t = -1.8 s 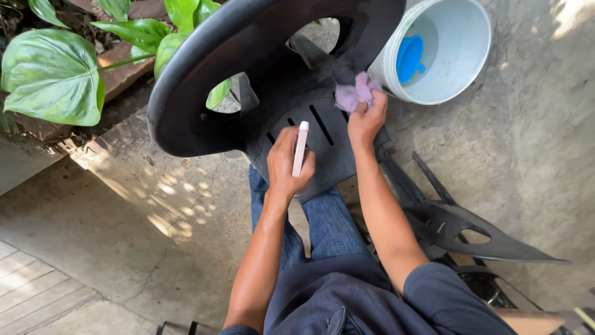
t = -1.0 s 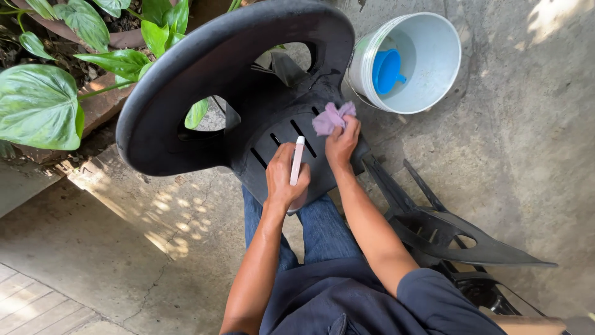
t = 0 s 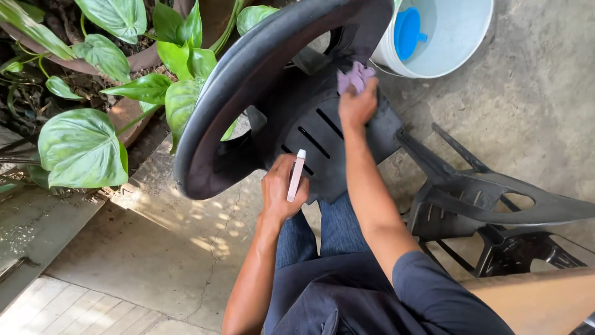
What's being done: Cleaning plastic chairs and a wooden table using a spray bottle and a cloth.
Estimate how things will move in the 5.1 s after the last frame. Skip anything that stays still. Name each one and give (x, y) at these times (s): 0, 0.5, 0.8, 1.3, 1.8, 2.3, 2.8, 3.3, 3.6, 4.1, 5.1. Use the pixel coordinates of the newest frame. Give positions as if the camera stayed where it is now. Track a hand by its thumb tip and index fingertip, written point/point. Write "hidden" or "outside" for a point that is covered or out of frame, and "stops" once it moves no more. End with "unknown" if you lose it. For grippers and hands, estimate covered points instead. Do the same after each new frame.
pink spray bottle with white nozzle: (295, 182) (304, 174) (294, 166) (293, 174) (286, 175) (297, 176) (299, 182) (289, 195) (286, 195) (291, 201) (310, 233)
lilac cleaning cloth: (355, 78) (342, 71) (359, 45) (352, 63) (358, 62) (358, 34) (364, 31) (358, 90) (346, 86) (321, 76) (382, 156)
left hand: (299, 176)/(300, 159) (310, 168)/(313, 148) (301, 156)/(307, 136) (298, 164)/(303, 141) (292, 165)/(296, 144) (306, 166)/(308, 143) (307, 171)/(308, 151) (294, 186)/(295, 165) (292, 188)/(292, 167) (296, 192)/(296, 173) (313, 222)/(311, 204)
right hand: (350, 84)/(364, 77) (348, 68)/(351, 67) (359, 44)/(371, 34) (348, 62)/(364, 55) (359, 66)/(380, 54) (365, 39)/(376, 25) (367, 38)/(389, 17) (360, 91)/(369, 84) (350, 101)/(357, 81) (322, 78)/(333, 70) (384, 152)/(396, 143)

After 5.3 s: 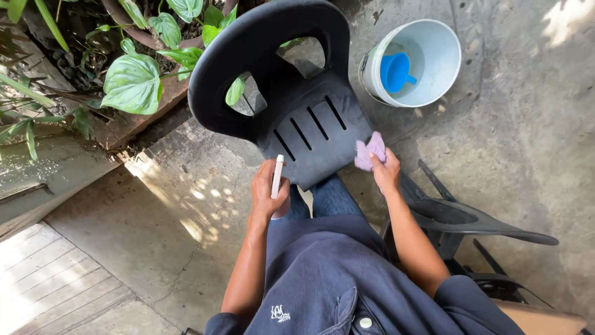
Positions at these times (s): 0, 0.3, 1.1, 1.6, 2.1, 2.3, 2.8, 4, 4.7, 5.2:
pink spray bottle with white nozzle: (278, 188) (272, 205) (244, 249) (259, 230) (267, 219) (267, 216) (262, 216) (263, 211) (287, 201) (305, 186)
lilac cleaning cloth: (370, 152) (365, 147) (360, 223) (349, 212) (319, 165) (312, 161) (259, 145) (269, 170) (330, 167) (338, 151)
left hand: (281, 179)/(282, 164) (277, 194)/(277, 178) (249, 244)/(251, 230) (264, 227)/(264, 215) (270, 214)/(270, 205) (271, 210)/(270, 202) (264, 208)/(262, 199) (267, 204)/(265, 193) (292, 195)/(292, 185) (309, 181)/(309, 171)
right hand: (370, 155)/(373, 154) (374, 144)/(371, 123) (372, 233)/(378, 206) (358, 217)/(363, 200) (320, 166)/(325, 153) (313, 168)/(317, 153) (268, 147)/(259, 131) (277, 171)/(266, 157) (332, 165)/(332, 155) (345, 154)/(338, 141)

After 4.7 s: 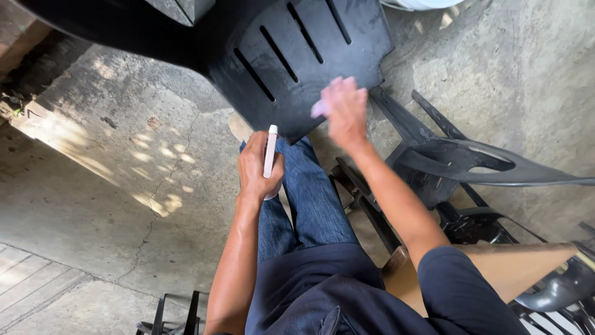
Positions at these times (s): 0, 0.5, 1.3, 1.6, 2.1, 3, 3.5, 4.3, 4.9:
pink spray bottle with white nozzle: (270, 163) (297, 139) (332, 122) (310, 114) (279, 126) (235, 149) (215, 145) (206, 141) (226, 130)
lilac cleaning cloth: (323, 104) (335, 79) outside (354, 29) outside (270, 32) (255, 31) (286, 42) outside
left hand: (276, 153)/(274, 137) (303, 130)/(302, 114) (337, 113)/(333, 98) (315, 106)/(309, 88) (282, 113)/(276, 96) (237, 136)/(234, 118) (220, 136)/(215, 117) (209, 123)/(200, 109) (231, 103)/(211, 94)
right hand: (326, 102)/(325, 86) (345, 84)/(336, 63) (359, 9)/outside (368, 44)/(350, 24) (342, 13)/outside (275, 46)/(261, 24) (252, 52)/(241, 25) (300, 66)/(288, 35) (407, 22)/outside

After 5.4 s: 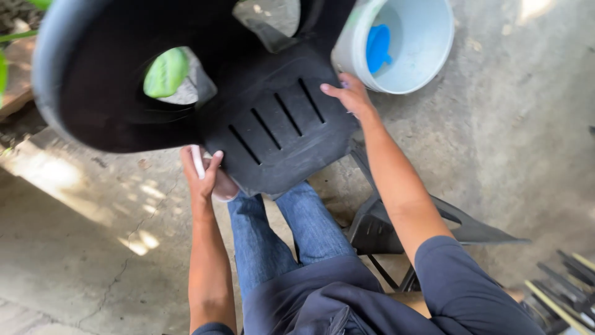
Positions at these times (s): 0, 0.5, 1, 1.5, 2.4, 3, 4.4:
pink spray bottle with white nozzle: (212, 177) (209, 219) outside outside outside outside outside
lilac cleaning cloth: (346, 86) (364, 113) hidden hidden hidden hidden hidden
black plastic chair: (263, 93) (268, 125) (319, 240) (535, 299) outside outside outside
left hand: (218, 155)/(195, 147) (215, 190)/(192, 174) outside/(125, 326) outside outside outside outside
right hand: (323, 88)/(333, 80) (340, 113)/(346, 101) (439, 238)/(430, 212) outside/(565, 276) outside outside outside

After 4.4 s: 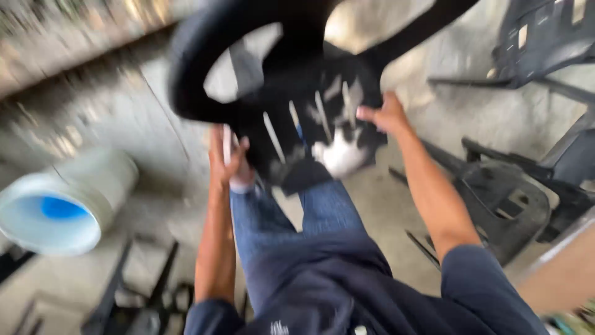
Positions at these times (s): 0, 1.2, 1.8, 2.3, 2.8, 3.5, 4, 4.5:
pink spray bottle with white nozzle: (236, 163) (266, 127) (211, 275) outside outside outside outside outside
lilac cleaning cloth: hidden (399, 72) (331, 189) (188, 292) outside outside outside outside
black plastic chair: (302, 93) (321, 72) stops
left hand: (243, 141)/(219, 124) (272, 109)/(254, 101) (208, 259)/(194, 256) outside outside outside outside outside
right hand: (359, 112)/(375, 97) (388, 74)/(398, 61) (322, 186)/(333, 175) (163, 289)/(167, 284) outside outside outside outside

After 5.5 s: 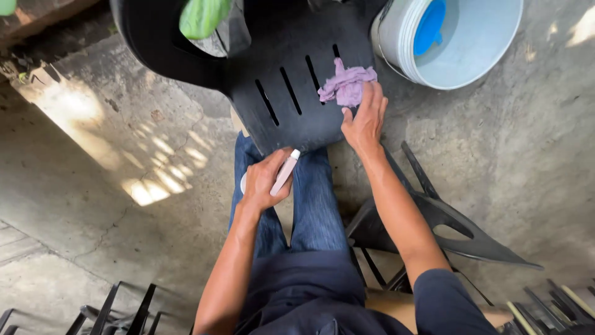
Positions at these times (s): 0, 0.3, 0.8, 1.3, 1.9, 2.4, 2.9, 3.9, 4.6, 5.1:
pink spray bottle with white nozzle: (277, 178) (266, 165) (284, 157) (269, 156) (262, 165) (265, 172) (266, 190) (254, 186) (246, 174) (246, 163)
lilac cleaning cloth: (347, 84) (348, 83) (341, 103) (354, 93) (279, 126) (292, 123) (351, 135) hidden (265, 86) hidden
left hand: (288, 169)/(293, 148) (277, 158)/(282, 140) (294, 151)/(297, 137) (277, 153)/(283, 137) (271, 163)/(276, 150) (273, 167)/(277, 153) (272, 184)/(276, 173) (259, 180)/(264, 167) (251, 166)/(252, 151) (252, 155)/(254, 138)
right hand: (344, 109)/(366, 77) (351, 103)/(351, 83) (333, 122)/(330, 100) (351, 104)/(355, 90) (288, 137)/(290, 119) (299, 135)/(301, 122) (366, 125)/(372, 116) unknown

